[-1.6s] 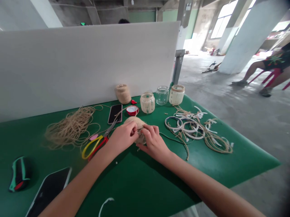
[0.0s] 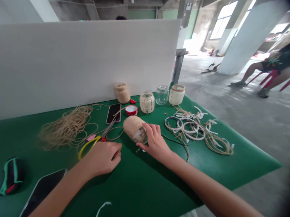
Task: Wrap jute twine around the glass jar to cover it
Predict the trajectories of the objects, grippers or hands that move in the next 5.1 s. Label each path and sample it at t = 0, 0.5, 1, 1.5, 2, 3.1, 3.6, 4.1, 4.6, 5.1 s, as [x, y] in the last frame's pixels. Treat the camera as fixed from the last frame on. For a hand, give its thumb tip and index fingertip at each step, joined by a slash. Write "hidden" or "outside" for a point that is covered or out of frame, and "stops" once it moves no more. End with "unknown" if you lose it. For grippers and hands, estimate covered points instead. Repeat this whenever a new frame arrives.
left hand: [118, 151]/[115, 157] [131, 133]/[131, 129] [138, 129]/[136, 132] [137, 130]/[137, 132] [136, 129]/[137, 129] [135, 139]/[138, 133] [133, 139]/[139, 131] [130, 135]/[139, 129] [130, 134]/[139, 132] [132, 134]/[142, 129]
right hand: [138, 144]/[142, 124] [138, 144]/[140, 126] [138, 144]/[142, 123] [138, 144]/[144, 125] [139, 143]/[141, 127] [139, 143]/[141, 127] [141, 142]/[140, 128] [140, 142]/[140, 128] [140, 142]/[141, 127] [141, 140]/[147, 120]

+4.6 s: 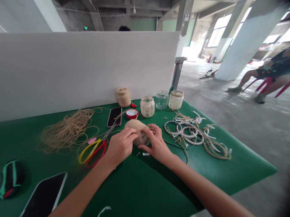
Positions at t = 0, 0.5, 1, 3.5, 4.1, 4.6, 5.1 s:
long loose jute twine: [69, 131] [69, 131] [69, 131] [41, 141] [46, 139] [59, 134] [61, 131]
right hand: [141, 146]/[142, 130] [142, 144]/[149, 124] [142, 143]/[148, 125] [147, 96]/[146, 102] [45, 7]/[43, 29] [132, 87]/[129, 80] [134, 114]/[133, 114]

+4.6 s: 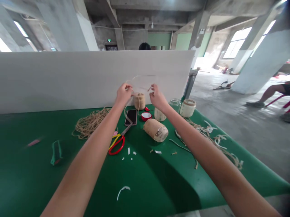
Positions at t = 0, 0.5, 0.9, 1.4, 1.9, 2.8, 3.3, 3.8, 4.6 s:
left hand: [131, 90]/[133, 90] [109, 124]/[111, 122] [107, 127]/[108, 128] [122, 116]/[122, 120] [100, 100]/[100, 94] [78, 93]/[74, 99] unknown
right hand: [152, 94]/[150, 88] [151, 115]/[150, 116] [131, 129]/[129, 128] [122, 126]/[124, 116] [146, 104]/[146, 108] [182, 93]/[184, 94] [157, 105]/[156, 106] [135, 114]/[132, 113] [135, 120]/[134, 124]

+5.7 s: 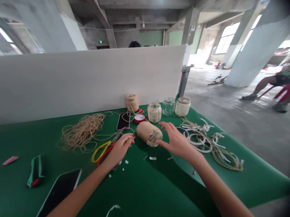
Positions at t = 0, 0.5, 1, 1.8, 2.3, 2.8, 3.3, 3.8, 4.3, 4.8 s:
twine-wrapped glass jar: [149, 134] [151, 132] [142, 144] [136, 143] stops
long loose jute twine: [84, 131] [84, 131] [80, 133] [78, 133] [81, 131] [81, 131] [81, 130] [75, 134] [75, 134] [77, 132]
left hand: [133, 138]/[134, 144] [138, 126]/[138, 130] [134, 138]/[136, 141] [137, 140]/[137, 141] [137, 140]/[136, 143] [135, 139]/[134, 141] [137, 137]/[136, 140] [137, 138]/[136, 138] [133, 137]/[135, 138] [134, 137]/[134, 139]
right hand: [158, 140]/[158, 125] [159, 135]/[159, 132] [148, 144]/[149, 133] [146, 137]/[141, 135] [142, 136]/[141, 137] [142, 136]/[142, 139] [146, 134]/[141, 137] [138, 142]/[145, 123] [141, 137]/[142, 124] [141, 137]/[143, 130]

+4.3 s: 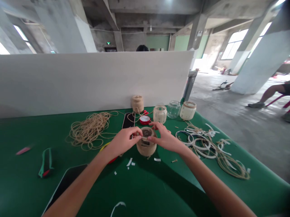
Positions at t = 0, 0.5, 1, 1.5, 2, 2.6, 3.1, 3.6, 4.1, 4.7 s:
right hand: [148, 137]/[149, 125] [148, 137]/[149, 130] [151, 138]/[151, 124] [144, 146]/[149, 126] [150, 144]/[149, 128] [150, 147]/[145, 142] [149, 144]/[146, 138] [146, 145]/[154, 126] [153, 146]/[153, 128] [153, 149]/[147, 140]

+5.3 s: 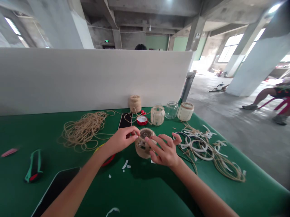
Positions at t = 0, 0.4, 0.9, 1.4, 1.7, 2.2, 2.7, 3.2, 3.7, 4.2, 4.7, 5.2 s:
right hand: [150, 150]/[145, 141] [151, 150]/[145, 139] [151, 148]/[146, 140] [150, 149]/[146, 139] [149, 150]/[144, 142] [149, 148]/[144, 145] [149, 145]/[145, 140] [144, 145]/[155, 122] [145, 145]/[153, 123] [153, 142]/[153, 125] [152, 149]/[144, 139] [152, 147]/[144, 139]

